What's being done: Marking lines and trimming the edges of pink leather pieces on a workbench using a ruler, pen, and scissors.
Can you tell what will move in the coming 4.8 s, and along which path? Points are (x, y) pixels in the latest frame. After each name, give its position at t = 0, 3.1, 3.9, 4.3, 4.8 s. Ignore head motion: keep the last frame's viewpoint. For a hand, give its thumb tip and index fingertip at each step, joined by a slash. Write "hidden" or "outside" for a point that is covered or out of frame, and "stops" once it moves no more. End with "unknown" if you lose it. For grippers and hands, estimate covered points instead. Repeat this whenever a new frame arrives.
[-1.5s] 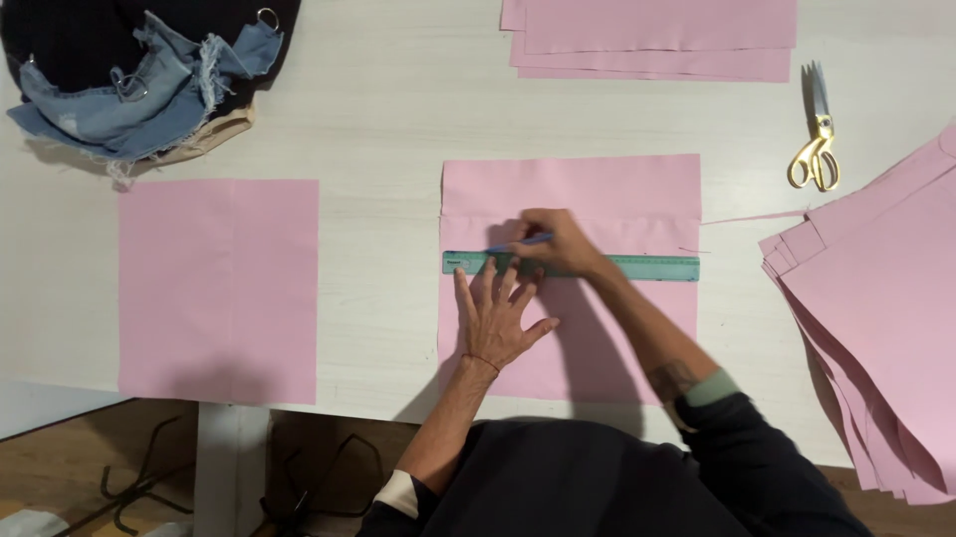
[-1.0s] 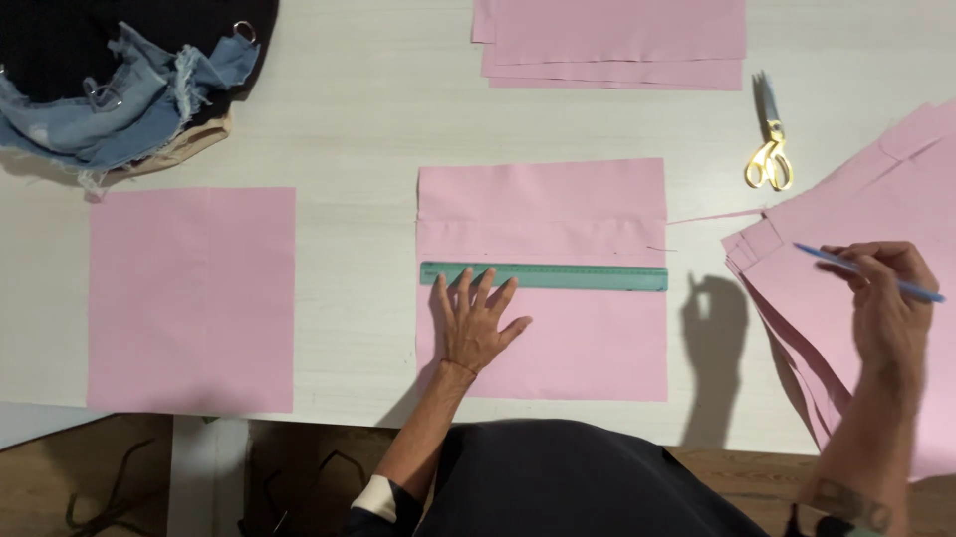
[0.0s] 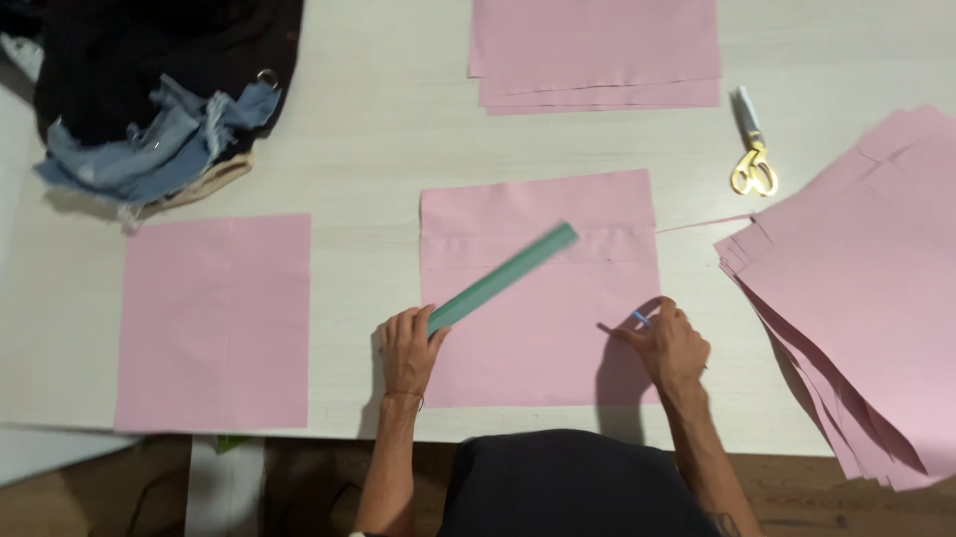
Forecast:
green ruler: (481, 292) (353, 266) (353, 266) (343, 285) (348, 248)
blue pen: (650, 324) outside (698, 278) (625, 314) (627, 333)
pink leather piece: (593, 33) (585, 49) (530, 275) stops
thin pink leather strip: (704, 224) (704, 224) (715, 243) (726, 248) (726, 248)
left hand: (447, 332)/(430, 306) (518, 142)/(514, 148) (429, 365)/(411, 368) (368, 330)/(337, 314) (368, 310)/(361, 300)
right hand: (622, 328)/(659, 309) outside (700, 276)/(696, 273) (640, 307)/(617, 283) (634, 327)/(611, 304)

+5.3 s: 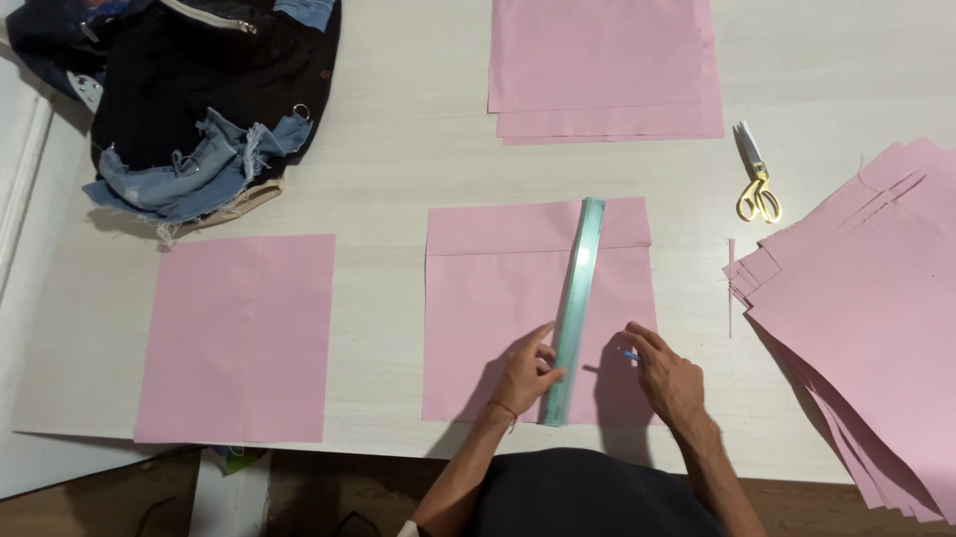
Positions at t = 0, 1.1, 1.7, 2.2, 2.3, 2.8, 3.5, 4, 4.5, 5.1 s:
green ruler: (574, 310) (600, 302) (599, 299) (582, 292) (581, 294) (566, 297) (540, 303) (539, 305) (544, 320) (595, 303)
blue pen: (639, 358) (643, 362) (641, 361) (647, 357) (645, 359) (621, 407) (644, 365) (646, 372) (652, 374) (664, 363)
left hand: (563, 368)/(551, 316) (598, 364)/(600, 290) (598, 365)/(599, 293) (585, 358)/(581, 289) (584, 361)/(582, 292) (546, 349)/(570, 283) (516, 349)/(512, 316) (521, 352)/(515, 320) (530, 370)/(515, 336) (602, 327)/(593, 272)
right hand: (644, 353)/(628, 334) (631, 359)/(629, 326) (628, 361)/(629, 327) (633, 358)/(631, 327) (633, 352)/(631, 322) (592, 395)/(583, 370) (631, 363)/(634, 333) (641, 363)/(632, 335) (648, 362)/(641, 335) (657, 351)/(657, 335)

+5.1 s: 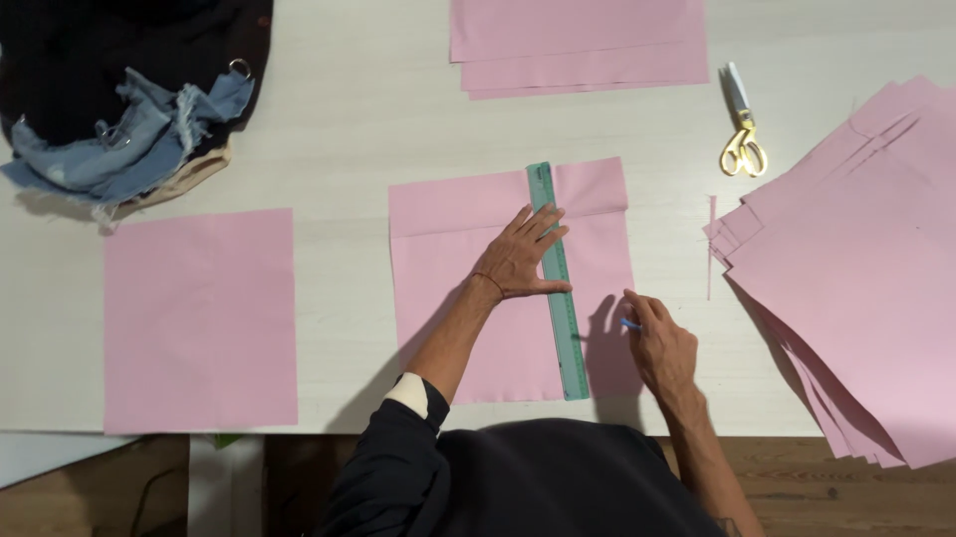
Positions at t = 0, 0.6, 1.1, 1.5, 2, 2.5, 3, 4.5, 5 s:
green ruler: (557, 280) (574, 273) (576, 270) (579, 270) (579, 266) (581, 266) (581, 263) (439, 279) (434, 276)
blue pen: (636, 325) (658, 311) (646, 307) (644, 305) (640, 300) (643, 284) (620, 280) (628, 281) (565, 277)
left hand: (572, 292)/(563, 231) (584, 277)/(576, 212) (581, 274)/(575, 210) (585, 277)/(576, 212) (585, 277)/(577, 210) (582, 274)/(579, 210) (582, 274)/(580, 210) (440, 287)/(433, 223) (437, 292)/(432, 224)
right hand: (629, 314)/(630, 295) (706, 289)/(638, 287) (687, 288)/(629, 289) (676, 283)/(628, 288) (671, 280)/(625, 285) (627, 268)/(629, 265) (604, 258)/(617, 266) (613, 260)/(623, 268) (553, 255)/(560, 265)

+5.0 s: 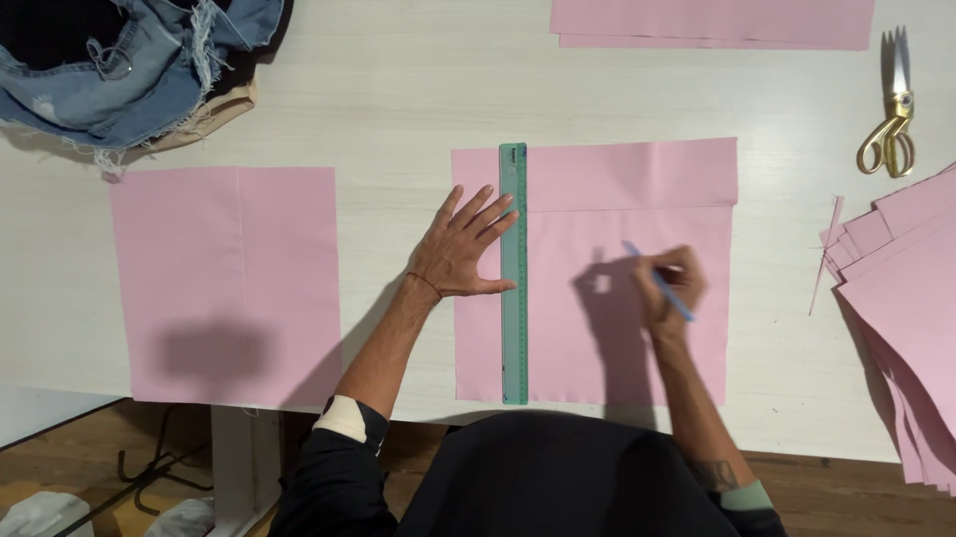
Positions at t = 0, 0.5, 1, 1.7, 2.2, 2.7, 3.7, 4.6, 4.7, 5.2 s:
green ruler: (514, 273) (510, 271) (511, 270) (596, 290) (603, 275) (607, 267) (611, 269) (610, 266) (613, 268) (603, 291)
blue pen: (659, 280) (565, 283) (560, 285) (751, 329) (704, 311) (709, 308) (596, 254) (535, 236) (593, 232) (914, 280)
left hand: (517, 290)/(514, 213) (515, 293)/(513, 215) (516, 293)/(514, 216) (556, 329)/(514, 276) (603, 338)/(584, 280) (604, 338)/(585, 276) (606, 333)/(582, 273) (610, 334)/(574, 275) (610, 334)/(588, 271) (598, 337)/(581, 290)
right hand: (646, 255)/(654, 267) (546, 262)/(564, 271) (539, 266)/(558, 276) (761, 295)/(743, 287) (700, 301)/(678, 273) (696, 296)/(684, 269) (581, 254)/(583, 239) (520, 242)/(526, 237) (576, 240)/(584, 235) (896, 260)/(869, 279)

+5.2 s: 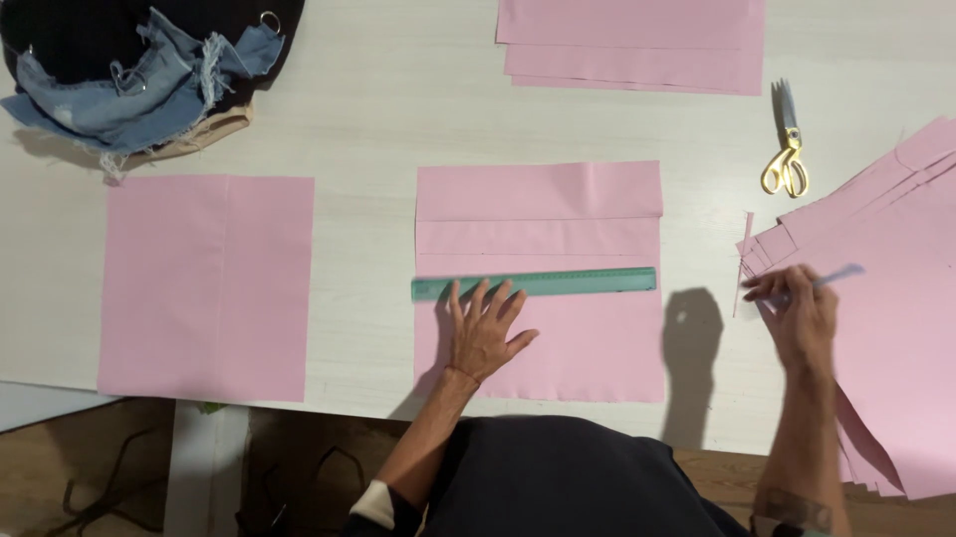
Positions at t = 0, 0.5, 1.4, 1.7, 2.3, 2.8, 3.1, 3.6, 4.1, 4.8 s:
green ruler: (533, 283) (452, 302) (387, 279) stops
blue pen: (807, 283) (664, 306) (730, 268) (746, 277) (691, 291) (709, 272) (704, 279) (736, 291) (748, 286) (746, 281)
pink leather piece: (539, 280) (539, 280) (591, 274) (589, 272) (588, 249) (584, 274) (587, 265) stops
left hand: (540, 339)/(524, 294) (451, 331)/(436, 311) (452, 299)/(449, 274) (502, 328)/(494, 297) (553, 356)/(526, 329) (570, 400)/(559, 380) (545, 336)/(531, 291) (512, 296)/(490, 249) stops
right hand: (791, 267)/(772, 285) (632, 313)/(654, 320) (704, 280)/(721, 272) (719, 289)/(754, 264) (672, 304)/(695, 284) (680, 298)/(719, 269) (697, 323)/(712, 293) (693, 324)/(732, 304) stops

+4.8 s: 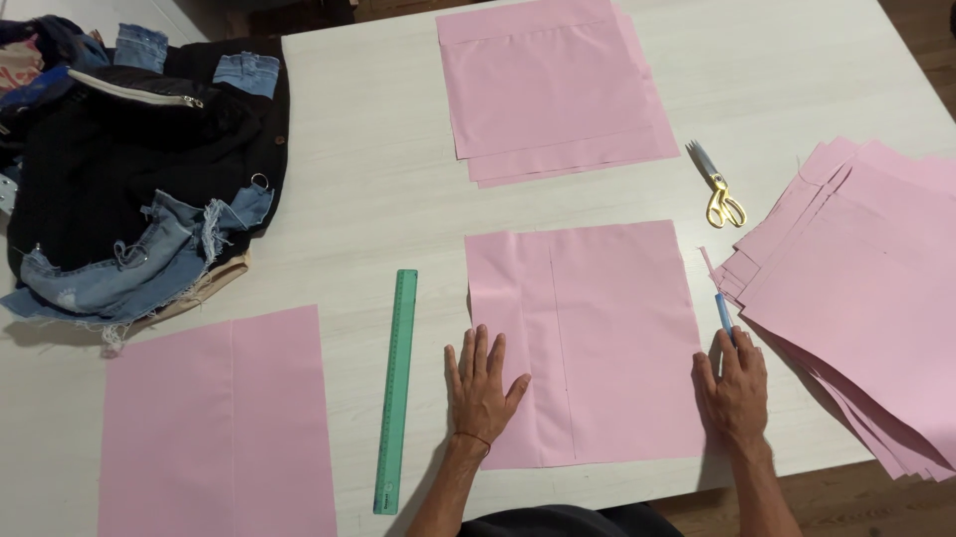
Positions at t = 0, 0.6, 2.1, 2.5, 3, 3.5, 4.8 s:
blue pen: (726, 321) (729, 320) (730, 314) (721, 312) (689, 328) stops
left hand: (527, 378)/(499, 338) (529, 376)/(499, 335) (533, 374)/(503, 334) (552, 382)/(541, 363) outside outside outside
right hand: (699, 360)/(724, 334) (700, 355)/(726, 330) (700, 351)/(727, 326) (732, 347)/(746, 329) outside outside outside

